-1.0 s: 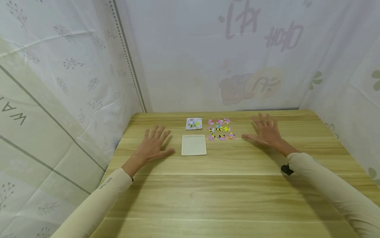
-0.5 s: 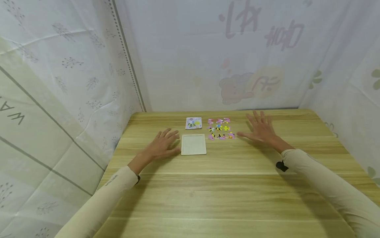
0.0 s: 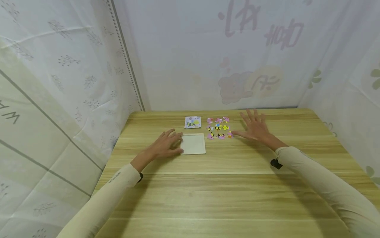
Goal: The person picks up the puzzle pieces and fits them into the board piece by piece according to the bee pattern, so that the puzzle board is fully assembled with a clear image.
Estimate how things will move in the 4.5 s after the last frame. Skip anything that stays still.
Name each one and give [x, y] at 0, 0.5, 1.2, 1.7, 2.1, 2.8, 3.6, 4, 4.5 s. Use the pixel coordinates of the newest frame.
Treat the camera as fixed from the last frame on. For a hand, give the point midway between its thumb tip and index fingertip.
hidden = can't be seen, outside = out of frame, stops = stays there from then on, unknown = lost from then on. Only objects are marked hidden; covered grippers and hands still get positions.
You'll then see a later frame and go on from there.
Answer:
pink corner puzzle piece: [210, 121] [210, 121] [210, 121] [210, 121] [210, 121] [209, 121] [208, 123] [206, 127] [201, 132]
right hand: [234, 123] [228, 123] [216, 120] [213, 119] [210, 119] [206, 121] [205, 123] [203, 127] [197, 132]

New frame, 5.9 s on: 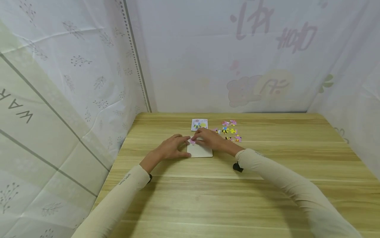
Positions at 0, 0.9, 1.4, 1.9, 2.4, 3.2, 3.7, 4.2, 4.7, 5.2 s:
pink edge puzzle piece with red spot: [226, 123] [226, 123] [226, 123] [226, 123] [226, 123] [226, 124] [222, 125] [216, 129] [211, 134] [206, 137]
right hand: [190, 142] [192, 139] [205, 133] [216, 124] [222, 123] [221, 125] [218, 126] [212, 131] [208, 135] [203, 138]

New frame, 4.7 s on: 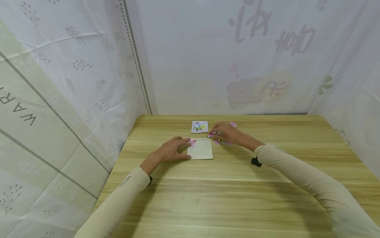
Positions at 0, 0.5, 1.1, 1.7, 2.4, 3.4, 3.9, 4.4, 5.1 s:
pink edge puzzle piece with red spot: [211, 136] [206, 139] [201, 141] stops
right hand: [208, 137] [203, 140] [198, 142] [195, 144] [195, 144] [207, 137] [216, 130] [223, 126] [229, 126]

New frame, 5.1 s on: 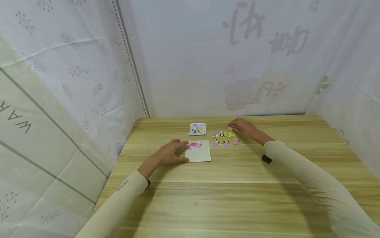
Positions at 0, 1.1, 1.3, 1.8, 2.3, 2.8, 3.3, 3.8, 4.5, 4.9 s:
pink corner puzzle piece with yellow tab: [232, 126] [221, 132] [219, 133] [214, 139] [209, 142] [205, 144] stops
right hand: [226, 128] [217, 133] [214, 136] [211, 140] [206, 142] [202, 144] [201, 146] [200, 147] [199, 145] [202, 141]

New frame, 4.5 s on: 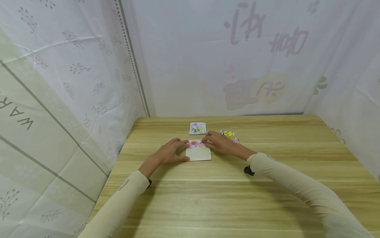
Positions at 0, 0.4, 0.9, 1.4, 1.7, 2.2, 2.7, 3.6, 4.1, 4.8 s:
pink puzzle piece with bee tail: [216, 135] [216, 135] [216, 135] [215, 134] [214, 134] [212, 135] [207, 140] [196, 147] [193, 149] [192, 149]
right hand: [200, 144] [202, 140] [212, 133] [210, 135] [209, 133] [209, 134] [205, 139] [193, 147] [188, 150] [187, 150]

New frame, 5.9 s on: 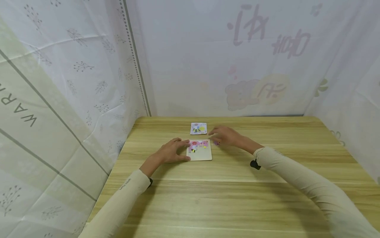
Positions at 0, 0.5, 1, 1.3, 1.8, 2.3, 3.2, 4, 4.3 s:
puzzle piece with blue wing and bee stripes: [224, 133] [224, 133] [224, 134] [223, 134] [217, 136] [213, 139] [202, 147] [198, 151] [198, 150]
right hand: [207, 138] [216, 135] [220, 135] [220, 135] [214, 136] [210, 139] [200, 147] [195, 151] [195, 151]

